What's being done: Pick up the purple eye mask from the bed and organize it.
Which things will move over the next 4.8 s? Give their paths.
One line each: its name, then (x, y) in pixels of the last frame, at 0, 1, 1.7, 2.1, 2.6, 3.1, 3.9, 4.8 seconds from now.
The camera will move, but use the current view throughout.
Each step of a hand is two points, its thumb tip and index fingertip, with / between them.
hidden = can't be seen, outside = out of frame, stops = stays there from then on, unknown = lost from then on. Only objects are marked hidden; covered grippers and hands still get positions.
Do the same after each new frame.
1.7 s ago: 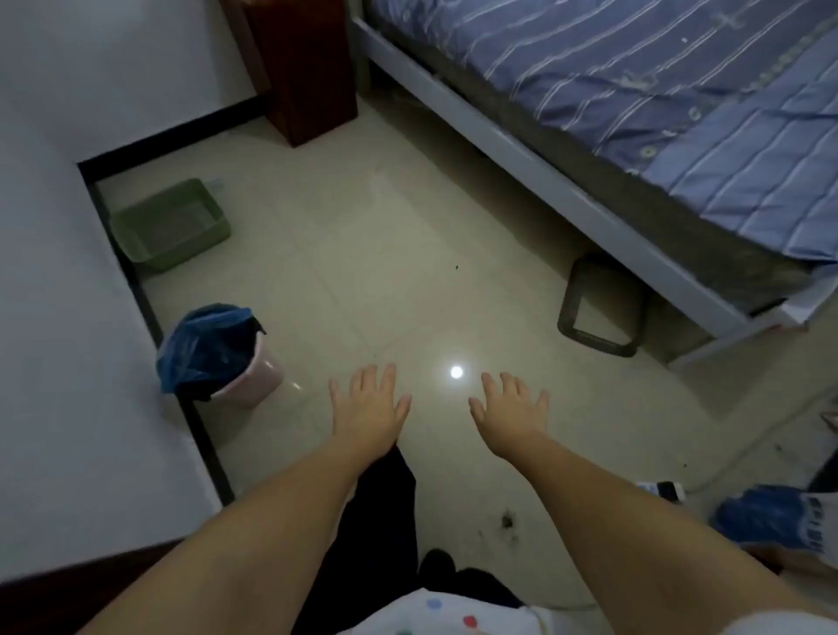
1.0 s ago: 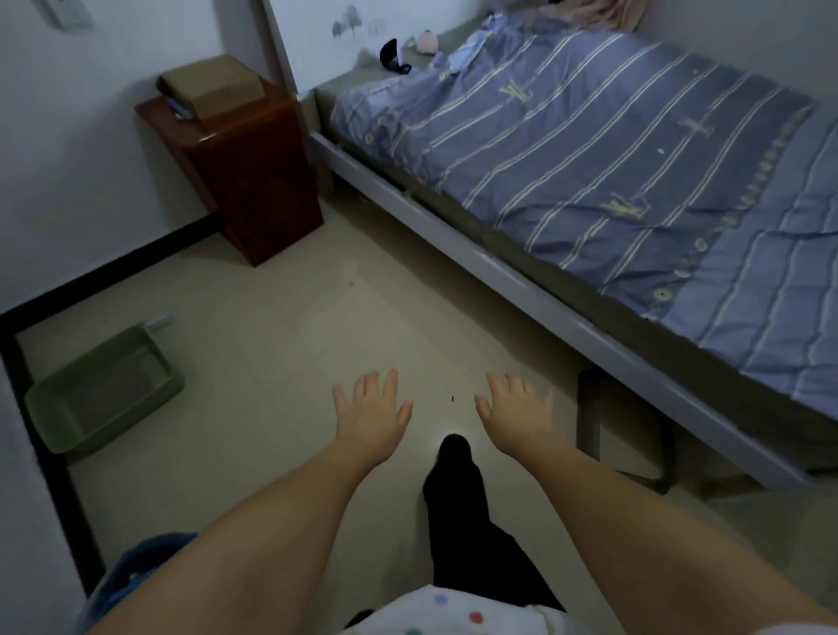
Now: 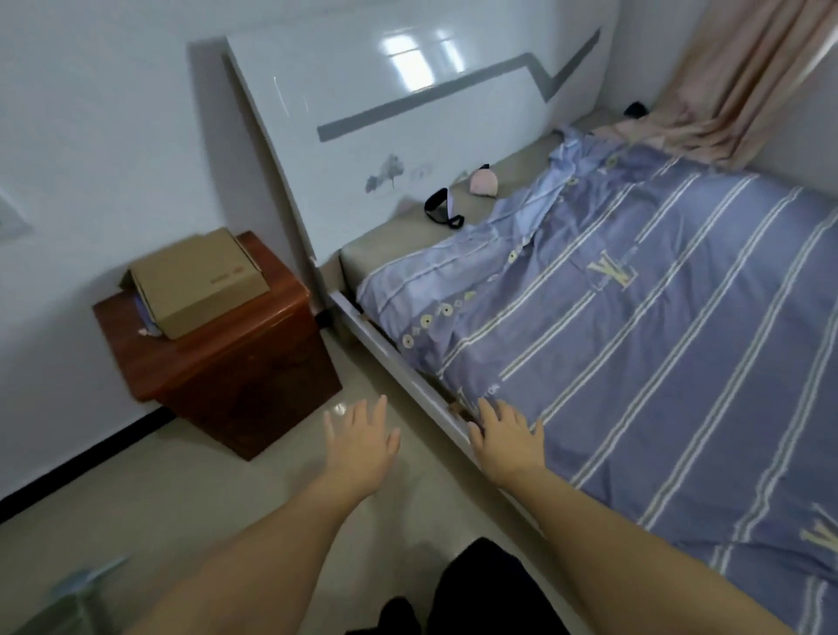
purple eye mask: (441, 207) (439, 199) (443, 184) (431, 180) (405, 195) (319, 217) (290, 156) (290, 211)
left hand: (394, 425)/(379, 392) (418, 238)/(415, 231) (415, 220)/(412, 226) (428, 157)/(433, 162) (400, 169)/(409, 166) (302, 204)/(308, 195) (279, 249)/(313, 271) (229, 223)/(254, 171)
right hand: (472, 420)/(481, 398) (444, 210)/(455, 213) (461, 198)/(454, 196) (465, 173)/(448, 161) (460, 161)/(453, 134) (310, 185)/(310, 194) (290, 146)/(286, 135) (286, 215)/(286, 215)

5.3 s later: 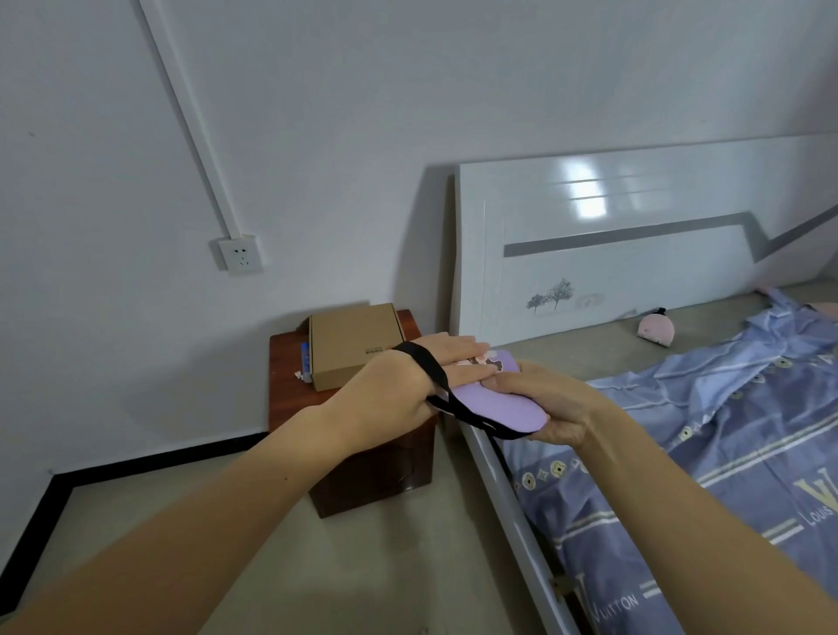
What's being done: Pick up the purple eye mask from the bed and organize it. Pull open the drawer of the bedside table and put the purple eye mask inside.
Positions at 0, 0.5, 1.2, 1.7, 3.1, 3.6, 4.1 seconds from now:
purple eye mask: (495, 398) (501, 455) (431, 397) (369, 404) (440, 485) (404, 490) (346, 455)
wooden bedside table drawer: (380, 452) (380, 452) (380, 452) (380, 452) (386, 482) (402, 496) (402, 496)
left hand: (448, 385)/(490, 356) (453, 414)/(502, 404) (382, 366)/(391, 340) (337, 379)/(350, 382) (296, 499)/(297, 489) (338, 488)/(331, 472) (329, 459)/(328, 465)
right hand: (474, 379)/(462, 376) (457, 388)/(462, 382) (443, 387)/(434, 382) (389, 379)/(376, 387) (444, 469)/(449, 451) (411, 483)/(402, 478) (359, 454)/(366, 457)

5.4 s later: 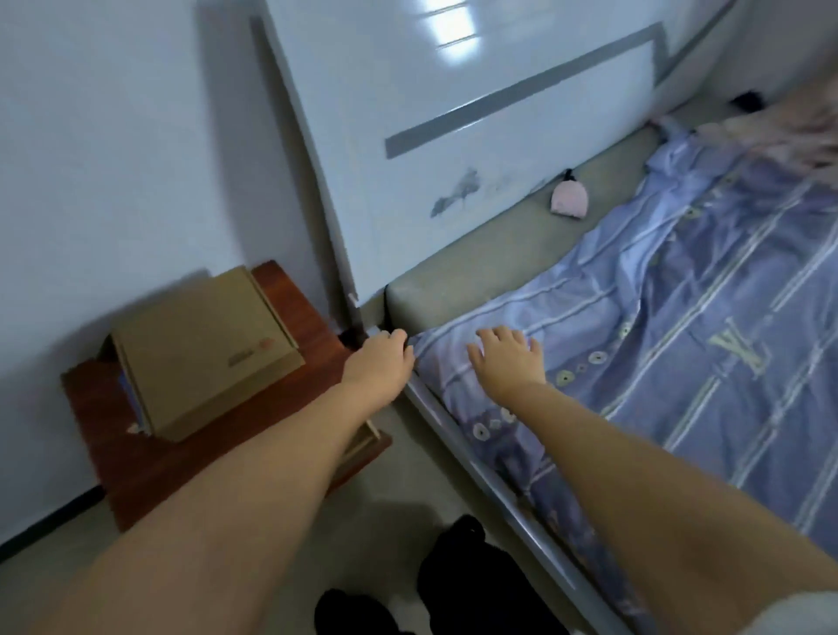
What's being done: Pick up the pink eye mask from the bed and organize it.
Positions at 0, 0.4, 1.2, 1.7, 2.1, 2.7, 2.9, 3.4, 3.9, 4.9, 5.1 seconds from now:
pink eye mask: (568, 199) (568, 199) (568, 200) (579, 203) (594, 222) (633, 294) (570, 336) (342, 479) (481, 450) (376, 511) (370, 492)
left hand: (409, 344)/(402, 344) (525, 267)/(514, 269) (540, 269)/(536, 243) (538, 266)/(534, 244) (589, 201)/(585, 213) (629, 282)/(584, 164) (583, 348)/(548, 262) (324, 566)/(326, 461) (394, 617)/outside (228, 465)/(332, 441) (357, 507)/(365, 482)
right hand: (473, 344)/(479, 338) (589, 267)/(592, 268) (573, 209)/(594, 205) (595, 197)/(597, 199) (616, 207)/(622, 199) (656, 267)/(643, 289) (580, 277)/(577, 312) (380, 433)/(355, 409) (485, 410)/(473, 410) (377, 523)/(347, 490) (362, 476)/(342, 458)

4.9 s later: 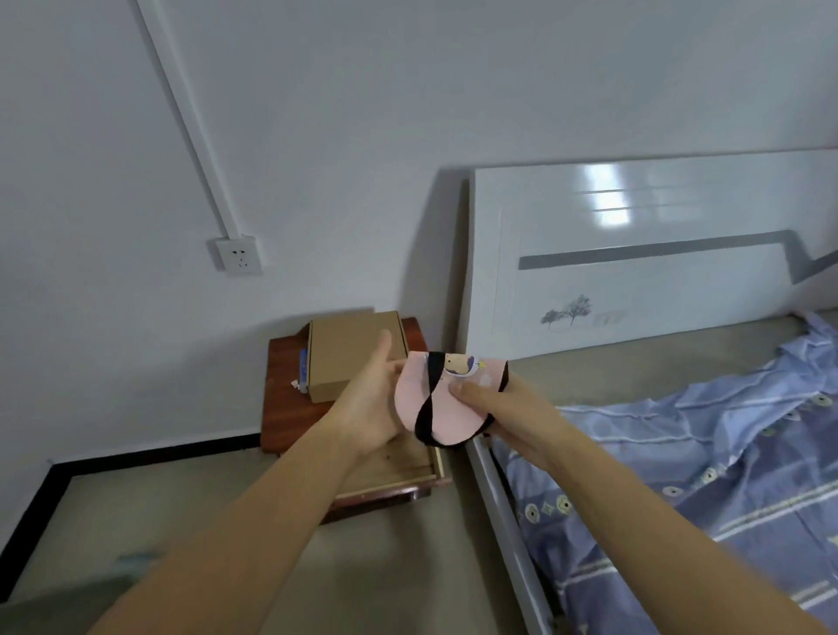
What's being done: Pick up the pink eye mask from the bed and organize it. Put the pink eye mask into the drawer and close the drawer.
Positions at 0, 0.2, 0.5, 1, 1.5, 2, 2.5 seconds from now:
pink eye mask: (448, 397) (444, 403) (407, 481) (369, 464) (367, 461) (367, 458) hidden
wooden bedside table drawer: (386, 474) (386, 474) (386, 474) (386, 474) (386, 474) (367, 475) (360, 446)
left hand: (400, 333)/(438, 361) (436, 401)/(442, 405) (396, 461)/(397, 471) (357, 467)/(359, 469) (353, 473)/(357, 471) (312, 499)/(316, 494) (304, 450)/(310, 454)
right hand: (450, 387)/(440, 373) (445, 385)/(435, 384) (419, 459)/(419, 467) (384, 465)/(387, 472) (386, 457)/(389, 465) (403, 480)/(399, 485) (397, 442)/(392, 433)

